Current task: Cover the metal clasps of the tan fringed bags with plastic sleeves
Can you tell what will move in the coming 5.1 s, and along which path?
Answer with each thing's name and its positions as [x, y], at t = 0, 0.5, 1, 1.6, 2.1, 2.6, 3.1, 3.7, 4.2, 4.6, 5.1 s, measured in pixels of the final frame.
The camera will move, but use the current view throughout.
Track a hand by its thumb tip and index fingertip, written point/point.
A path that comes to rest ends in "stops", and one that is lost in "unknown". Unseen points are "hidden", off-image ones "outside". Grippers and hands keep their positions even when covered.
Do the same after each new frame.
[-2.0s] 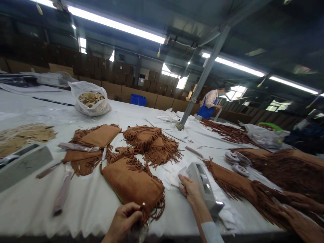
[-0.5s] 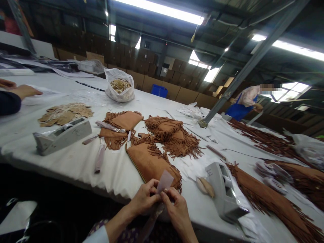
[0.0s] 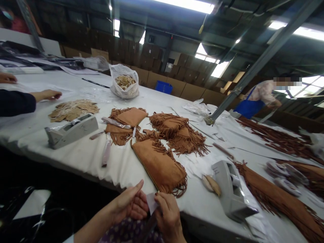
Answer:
tan fringed suede bag: [159, 167] [159, 166] [159, 167] [155, 174] stops
small translucent white wrapper: [152, 202] [146, 214] [148, 213] [134, 222] [134, 219] [138, 215] [136, 214] [138, 216] [140, 210] [146, 206] [144, 209]
left hand: [143, 180]/[147, 199] [158, 199]/[155, 208] [159, 203]/[155, 207] [141, 216]/[137, 217] [137, 213]/[131, 233] [139, 215]/[137, 219] [136, 219]/[137, 216] [137, 231]/[142, 205] [142, 220]/[144, 202] [149, 205]/[148, 203] [145, 199]/[146, 199]
right hand: [159, 203]/[154, 198] [169, 195]/[171, 186] [167, 191]/[170, 184] [145, 206]/[143, 214] [144, 200]/[143, 211] [145, 200]/[145, 211] [146, 201]/[146, 211] [145, 201]/[145, 211] [145, 202]/[147, 212] [157, 202]/[157, 216] [148, 209]/[146, 220]

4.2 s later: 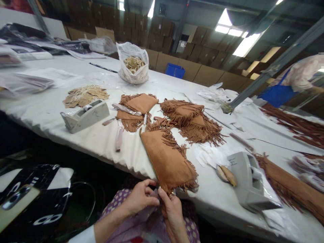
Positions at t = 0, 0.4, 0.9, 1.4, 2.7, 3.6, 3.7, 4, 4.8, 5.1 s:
left hand: [157, 204]/[158, 187] [164, 191]/[163, 189] [159, 185]/[160, 185] [160, 192]/[158, 193] [145, 175]/[157, 195] [158, 192]/[159, 195] [158, 191]/[160, 194] [159, 195]/[163, 191] [149, 213]/[155, 216] [155, 182]/[158, 184]
right hand: [160, 188]/[162, 197] [172, 189]/[171, 201] [163, 194]/[160, 203] [158, 188]/[157, 198] [159, 187]/[161, 197] [159, 187]/[160, 196] [160, 187]/[161, 196] [162, 186]/[162, 193] [164, 187]/[163, 193] [167, 186]/[168, 195]

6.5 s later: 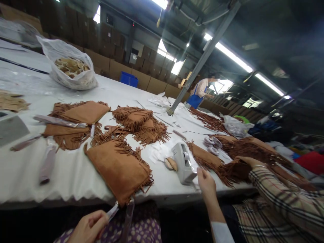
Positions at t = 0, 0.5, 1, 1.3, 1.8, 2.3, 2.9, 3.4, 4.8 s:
piece of clear tape: [195, 168] [192, 165] [195, 181] [189, 194] [109, 216] [110, 213] [107, 217] [108, 215] [111, 214]
right hand: [197, 168]/[194, 171] [192, 166]/[191, 168] [195, 178]/[193, 181] [187, 193]/[187, 198] [109, 219]/[106, 227] [108, 211]/[109, 227] [106, 214]/[109, 225] [106, 214]/[108, 224] [111, 221]/[121, 200]

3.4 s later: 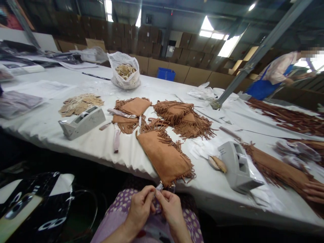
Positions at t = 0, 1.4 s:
right hand: [156, 189]/[156, 198] [161, 195]/[166, 184]

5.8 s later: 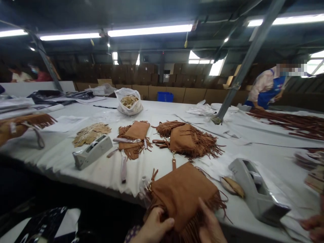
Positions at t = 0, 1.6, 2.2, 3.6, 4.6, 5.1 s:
tan fringed suede bag: [183, 199] [175, 172] [176, 172] [173, 173] hidden hidden
clear plastic strap sleeve: hidden [165, 221] [167, 220] [150, 225] hidden hidden
left hand: [175, 219]/[173, 213] [167, 191]/[165, 195] [157, 187]/[166, 197] [158, 201]/[159, 208] unknown

